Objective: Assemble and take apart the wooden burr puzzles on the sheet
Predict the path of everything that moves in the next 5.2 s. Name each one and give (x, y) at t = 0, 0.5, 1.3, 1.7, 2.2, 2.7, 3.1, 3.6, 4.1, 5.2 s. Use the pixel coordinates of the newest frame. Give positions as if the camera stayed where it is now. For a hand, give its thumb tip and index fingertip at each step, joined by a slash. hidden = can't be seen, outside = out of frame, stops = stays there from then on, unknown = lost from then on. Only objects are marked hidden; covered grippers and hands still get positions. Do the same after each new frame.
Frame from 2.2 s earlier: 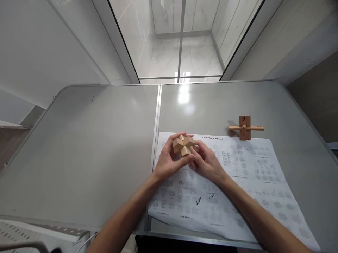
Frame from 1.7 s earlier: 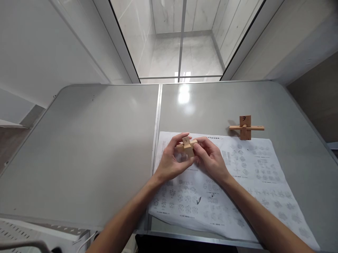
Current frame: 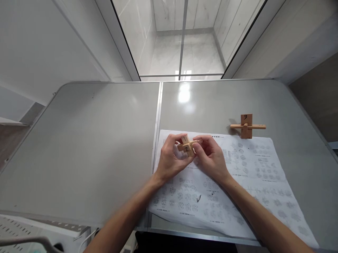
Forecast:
light wooden notched block: (186, 144) (187, 144) (186, 139) (185, 138) (185, 138) (185, 138) (186, 138) (170, 132) (177, 139) (179, 137)
light wooden notched block: (185, 148) (187, 150) (186, 148) (186, 146) (187, 145) (186, 145) (187, 146) (195, 135) (196, 133) (191, 135)
light wooden notched key bar: (189, 145) (190, 146) (188, 144) (187, 144) (187, 144) (187, 144) (187, 145) (194, 142) (196, 141) (191, 141)
left hand: (195, 153)/(188, 139) (194, 152)/(189, 138) (196, 155)/(186, 129) (194, 152)/(185, 131) (195, 152)/(184, 134) (195, 152)/(184, 133) (196, 153)/(182, 134) (179, 138)/(171, 126) (183, 145)/(175, 130) (188, 150)/(181, 124)
right hand: (194, 144)/(194, 142) (193, 145)/(199, 150) (196, 145)/(197, 149) (195, 146)/(196, 150) (196, 146)/(195, 149) (195, 147)/(196, 151) (195, 146)/(195, 150) (203, 141)/(200, 146) (207, 137)/(203, 147) (202, 137)/(201, 148)

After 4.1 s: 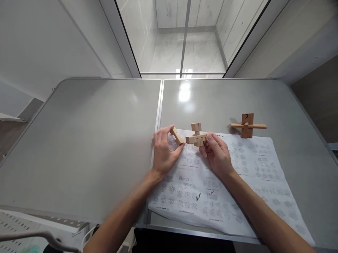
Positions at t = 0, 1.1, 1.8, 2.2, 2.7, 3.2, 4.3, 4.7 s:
light wooden notched block: (197, 131) (191, 133) (187, 137) (188, 138) (189, 140) (188, 142) (189, 147) (192, 149)
light wooden notched key bar: (196, 139) (192, 140) (188, 142) (188, 142) (188, 143) (188, 144) (191, 146) (193, 149)
left hand: (183, 143)/(176, 128) (188, 148)/(182, 122) (193, 150)/(181, 125) (195, 151)/(184, 128) (193, 151)/(185, 129) (193, 151)/(185, 130) (191, 148)/(194, 140) (191, 149)/(196, 140)
right hand: (207, 135)/(203, 145) (202, 135)/(201, 146) (198, 139)/(194, 147) (198, 142)/(191, 142) (199, 143)/(191, 139) (197, 141)/(191, 142) (196, 141)/(203, 157) (197, 145)/(206, 164)

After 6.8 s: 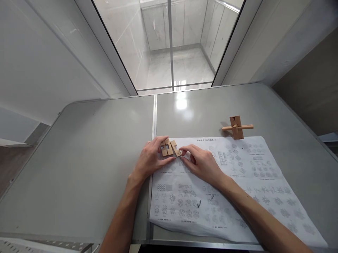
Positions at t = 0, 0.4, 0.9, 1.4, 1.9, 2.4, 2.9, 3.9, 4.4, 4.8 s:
light wooden notched block: (169, 148) (170, 149) (170, 151) (165, 144) (163, 144) (161, 139) stops
light wooden notched block: (164, 150) (165, 150) (167, 153) (160, 147) (159, 146) (156, 143) stops
light wooden notched key bar: (175, 148) (175, 147) (176, 148) (168, 142) (167, 141) (164, 136) stops
brown slotted wooden plate marked 3: (237, 127) (237, 127) (237, 127) (237, 127) (236, 126) (224, 125) (194, 147) (185, 159) (184, 157) (185, 160)
brown notched wooden plate: hidden hidden hidden hidden hidden (224, 124) (193, 148) (184, 157) (180, 154) (181, 157)
brown wooden plate with oval slot: (238, 127) (238, 127) (238, 127) (238, 127) (238, 127) (225, 124) (195, 145) (187, 155) (186, 154) (188, 157)
left hand: (173, 158)/(170, 139) (175, 156)/(173, 142) (178, 157)/(176, 140) (171, 148)/(165, 137) (172, 148)/(161, 133) (163, 141)/(156, 131) (180, 155)/(172, 139) (186, 189)/(183, 140) (190, 183)/(184, 143) (191, 188)/(186, 144)
right hand: (184, 156)/(181, 153) (185, 157)/(180, 153) (199, 141)/(197, 142) (234, 126)/(221, 136) (242, 122)/(227, 131) (219, 128)/(214, 141) (196, 158)/(210, 176) (194, 164)/(203, 182) (191, 156)/(201, 172) (192, 160)/(205, 173)

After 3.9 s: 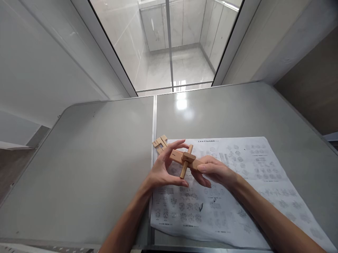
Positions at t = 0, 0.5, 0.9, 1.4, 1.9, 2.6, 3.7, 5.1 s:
brown notched wooden plate: (185, 160) (181, 157) (182, 160) (180, 159) (179, 159) (177, 157) (177, 157) (181, 153)
left hand: (187, 194)/(184, 142) (192, 187)/(185, 145) (192, 192)/(186, 146) (192, 191)/(185, 146) (194, 181)/(184, 144) (193, 181)/(182, 142) (192, 181)/(182, 143) (192, 174)/(183, 144)
right hand: (196, 167)/(205, 186) (192, 158)/(202, 175) (193, 163)/(207, 176) (193, 159)/(202, 175) (190, 155)/(187, 160) (193, 152)/(189, 162) (191, 154)/(191, 164) (192, 155)/(190, 157)

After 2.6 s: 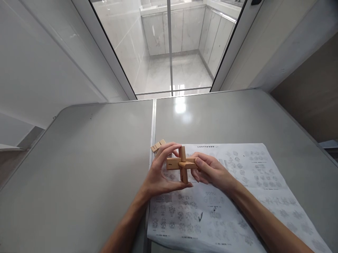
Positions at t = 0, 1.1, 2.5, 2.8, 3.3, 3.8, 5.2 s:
brown slotted wooden plate marked 3: (183, 165) (183, 165) (183, 164) (184, 165) (183, 164) (183, 163) (177, 156)
brown notched wooden plate: (178, 164) (178, 164) (181, 159) (182, 159) (182, 160) (188, 159) (184, 142)
brown wooden plate with oval slot: (188, 165) (187, 164) (183, 160) (183, 160) (183, 159) (183, 158) (174, 152)
left hand: (194, 190)/(183, 148) (193, 190)/(183, 149) (193, 181)/(183, 150) (192, 183)/(182, 148) (192, 183)/(180, 147) (192, 183)/(179, 147) (185, 170)/(171, 142)
right hand: (194, 159)/(190, 168) (192, 161)/(191, 171) (192, 161)/(190, 163) (192, 160)/(191, 162) (189, 167)/(188, 158) (188, 166)/(190, 156) (193, 153)/(192, 147)

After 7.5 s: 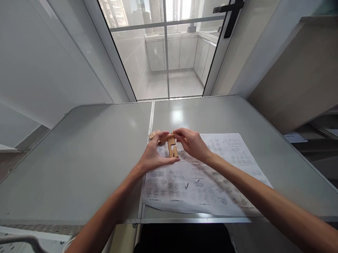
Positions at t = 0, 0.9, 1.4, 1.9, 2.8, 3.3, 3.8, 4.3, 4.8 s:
brown slotted wooden plate marked 3: (172, 147) (169, 138) (172, 148) (170, 155) stops
brown notched wooden plate: (178, 133) (178, 133) (178, 133) (178, 133) (178, 148) (175, 152) stops
brown wooden plate with oval slot: (168, 137) (183, 127) (194, 135) (187, 135) (188, 149) (183, 152) stops
left hand: (180, 160)/(171, 134) (172, 138)/(175, 140) (175, 146)/(169, 156) (173, 153)/(167, 164) (171, 153)/(170, 152) (159, 144)/(157, 136) (143, 126)/(136, 116) (145, 121)/(140, 116) (145, 122)/(140, 117)
right hand: (177, 135)/(173, 136) (189, 120)/(189, 124) (188, 125)/(190, 130) (176, 128)/(177, 131) (177, 139)/(179, 138) (179, 141)/(175, 139) (188, 133)/(193, 136) (192, 127)/(200, 133) (192, 127)/(200, 133)

